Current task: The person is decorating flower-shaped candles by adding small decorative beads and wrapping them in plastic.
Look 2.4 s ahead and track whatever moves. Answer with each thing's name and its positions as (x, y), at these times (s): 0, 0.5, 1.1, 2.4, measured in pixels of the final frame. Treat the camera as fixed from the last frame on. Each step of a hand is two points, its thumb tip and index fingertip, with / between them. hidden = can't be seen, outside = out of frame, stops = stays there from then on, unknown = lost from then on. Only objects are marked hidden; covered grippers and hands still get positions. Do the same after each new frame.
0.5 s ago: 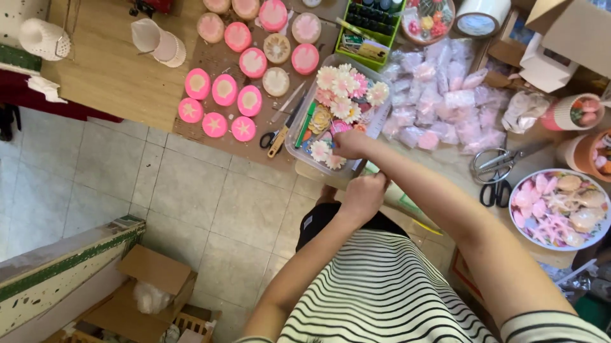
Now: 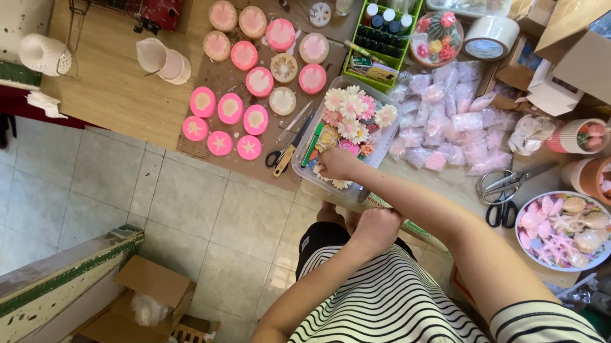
white daisy-shaped candle with pink center: (321, 169) (435, 209) (506, 215) (419, 205)
left hand: (399, 219)/(399, 216) (417, 219)/(418, 215) (419, 197)/(422, 194) (423, 178)/(428, 179)
right hand: (323, 172)/(326, 167) (457, 213)/(453, 191) (525, 216)/(511, 196) (443, 189)/(413, 190)

